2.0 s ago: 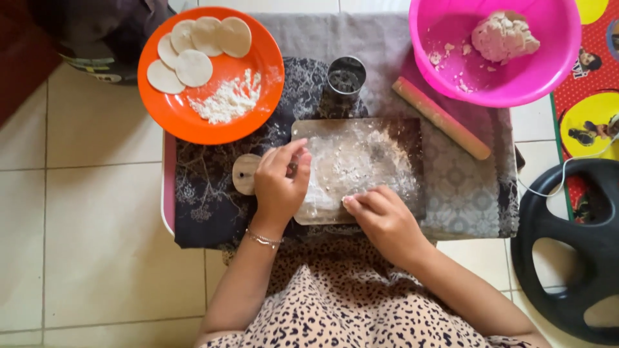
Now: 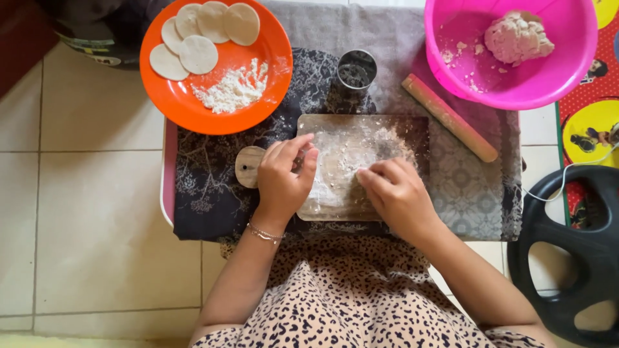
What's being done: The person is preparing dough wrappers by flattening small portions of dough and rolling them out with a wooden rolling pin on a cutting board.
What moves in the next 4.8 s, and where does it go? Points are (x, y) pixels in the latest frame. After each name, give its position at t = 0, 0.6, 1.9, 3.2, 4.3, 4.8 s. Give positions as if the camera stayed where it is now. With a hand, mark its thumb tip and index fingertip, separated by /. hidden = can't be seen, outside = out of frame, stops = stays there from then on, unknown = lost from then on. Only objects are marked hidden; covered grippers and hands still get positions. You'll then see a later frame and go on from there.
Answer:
small piece of dough: (360, 174) (341, 144) (391, 146) (388, 155) (405, 157) (386, 160)
right hand: (363, 176)/(361, 174) (344, 148)/(340, 146) (397, 130)/(387, 132) (387, 142)/(374, 126) (418, 127)/(404, 162) (390, 148)/(383, 141)

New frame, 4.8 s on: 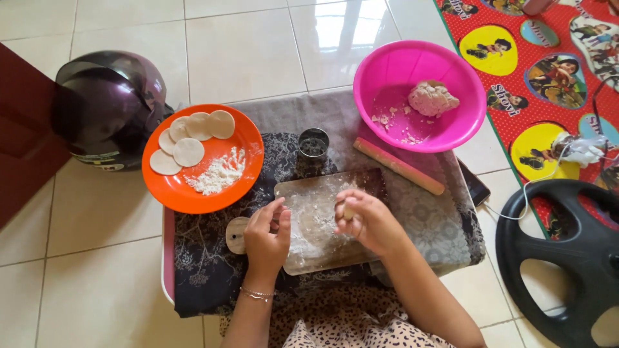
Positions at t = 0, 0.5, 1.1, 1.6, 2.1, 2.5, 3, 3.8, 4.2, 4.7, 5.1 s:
small piece of dough: (348, 212) (342, 211) (335, 211) (345, 220) (355, 230) hidden hidden (369, 211) (330, 217) (277, 225) (272, 227)
left hand: (289, 212)/(284, 200) (290, 211)/(285, 199) (291, 212)/(287, 199) (291, 213)/(286, 202) (290, 213)/(286, 201) (287, 212)/(272, 188) (289, 211)/(264, 185) (291, 211)/(277, 190) (335, 226)/(330, 201) (269, 202)/(287, 218) (233, 204)/(270, 227)
right hand: (349, 201)/(342, 196) (373, 179)/(370, 212) (333, 215)/(325, 206) (364, 185)/(356, 219) (349, 199)/(351, 225) (393, 185)/(380, 224) (345, 200)/(338, 202) (389, 179)/(368, 220) (352, 193)/(313, 193) (359, 196)/(321, 210) (364, 194)/(332, 210)

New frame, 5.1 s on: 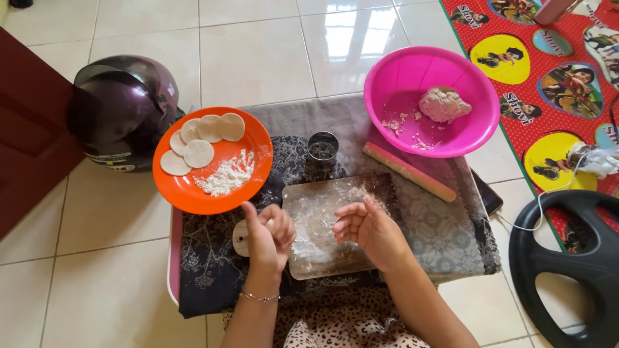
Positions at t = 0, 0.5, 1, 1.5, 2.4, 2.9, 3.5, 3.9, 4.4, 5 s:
left hand: (240, 203)/(276, 227) (254, 201)/(281, 213) (223, 211)/(251, 242) (269, 216)/(275, 209) (238, 216)/(250, 243) (260, 213)/(267, 211) (253, 221)/(266, 221) (269, 220)/(274, 209) (234, 218)/(251, 248) (283, 218)/(286, 208)
right hand: (370, 196)/(338, 211) (364, 199)/(337, 208) (364, 207)/(340, 212) (392, 208)/(402, 187) (450, 201)/(434, 192) (448, 200)/(432, 191) (442, 198)/(427, 191) (448, 201)/(433, 192) outside (480, 227)/(475, 229)

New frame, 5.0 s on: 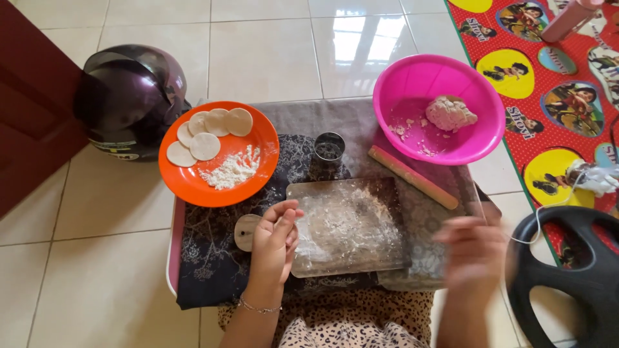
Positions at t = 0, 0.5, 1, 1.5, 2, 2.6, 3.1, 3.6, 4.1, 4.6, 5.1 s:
small piece of dough: (279, 223) (281, 231) (284, 238) (288, 247) (309, 244) (354, 218) (345, 225) (336, 233) (329, 223) stops
left hand: (290, 213)/(293, 204) (253, 212)/(267, 246) (286, 211)/(290, 201) (277, 215)/(294, 218) (270, 217)/(312, 191) (287, 236)/(314, 209) (304, 242)/(320, 213) (341, 248)/(335, 217) (341, 233)/(328, 214) (332, 229)/(327, 220) (320, 240)/(322, 221)
right hand: (485, 232)/(479, 234) (348, 240)/(339, 223) (334, 277)/(313, 266) (321, 251)/(315, 232) (305, 253)/(307, 231) (354, 215)/(345, 207) (379, 208)/(383, 241) (364, 210)/(326, 207) (366, 209)/(342, 193) (363, 239)/(351, 210) (328, 246)/(328, 219)

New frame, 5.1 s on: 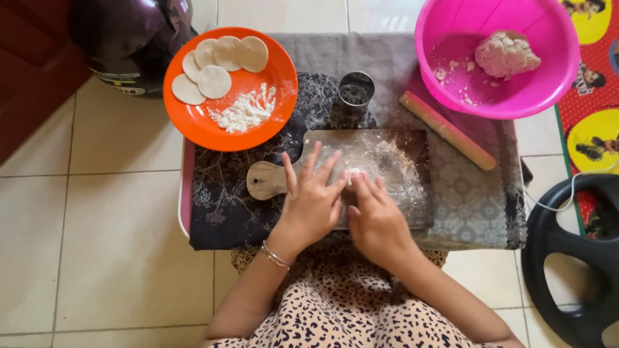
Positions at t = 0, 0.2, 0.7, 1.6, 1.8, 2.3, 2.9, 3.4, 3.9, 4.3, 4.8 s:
small piece of dough: (354, 177) (351, 189) (361, 192) (363, 201) (365, 198) (355, 204) (357, 203) (359, 196) (363, 197) stops
left hand: (341, 197)/(345, 176) (353, 193)/(346, 171) (360, 204)/(360, 188) (364, 216)/(354, 198) (362, 208)/(353, 193) (357, 205)/(349, 194) (364, 206)/(344, 191) (356, 194)/(349, 185) (362, 203)/(350, 182) (360, 202)/(359, 199) (367, 208)/(353, 190)
right hand: (351, 206)/(353, 176) (391, 195)/(389, 165) (362, 203)/(363, 188) (366, 201)/(363, 196) (364, 200)/(364, 190) (359, 208)/(358, 206) (356, 199)/(359, 199) (360, 196)/(365, 170) (361, 193)/(362, 190) (358, 191)/(361, 195) (361, 193)/(365, 199)

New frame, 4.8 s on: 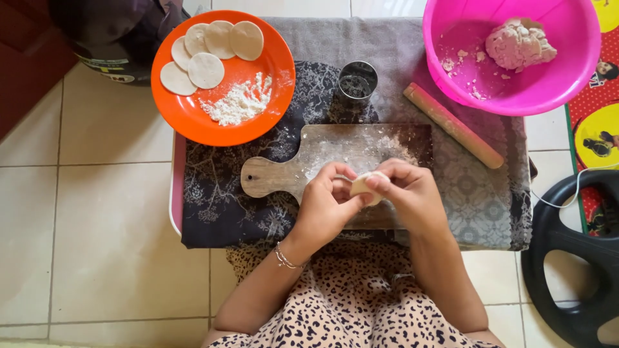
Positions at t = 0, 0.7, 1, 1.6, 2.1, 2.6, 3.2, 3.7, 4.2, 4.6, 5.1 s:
small piece of dough: (368, 188) (369, 180) (362, 184) (322, 169) (339, 180) (375, 169) (372, 174) (367, 164) (356, 167) stops
wooden rolling pin: (454, 126) (454, 126) (454, 126) (454, 126) (454, 126) (454, 126) (454, 126) (462, 123) (354, 174) (353, 159) (357, 164)
left hand: (371, 198)/(356, 178) (361, 181)/(359, 172) (359, 178)/(357, 170) (326, 163)/(326, 152) (334, 142)/(337, 182) (359, 154)/(365, 153) (369, 177)/(363, 153) (371, 168)/(362, 144) (338, 176)/(331, 143) (338, 162)/(323, 123) (339, 164)/(324, 126)
right hand: (365, 182)/(368, 187) (372, 173)/(372, 177) (367, 174)/(367, 179) (413, 159)/(408, 147) (421, 163)/(413, 153) (386, 180)/(386, 172) (379, 180)/(382, 180) (467, 141)/(486, 129) (381, 186)/(377, 165) (385, 141)/(396, 114) (387, 144)/(403, 111)

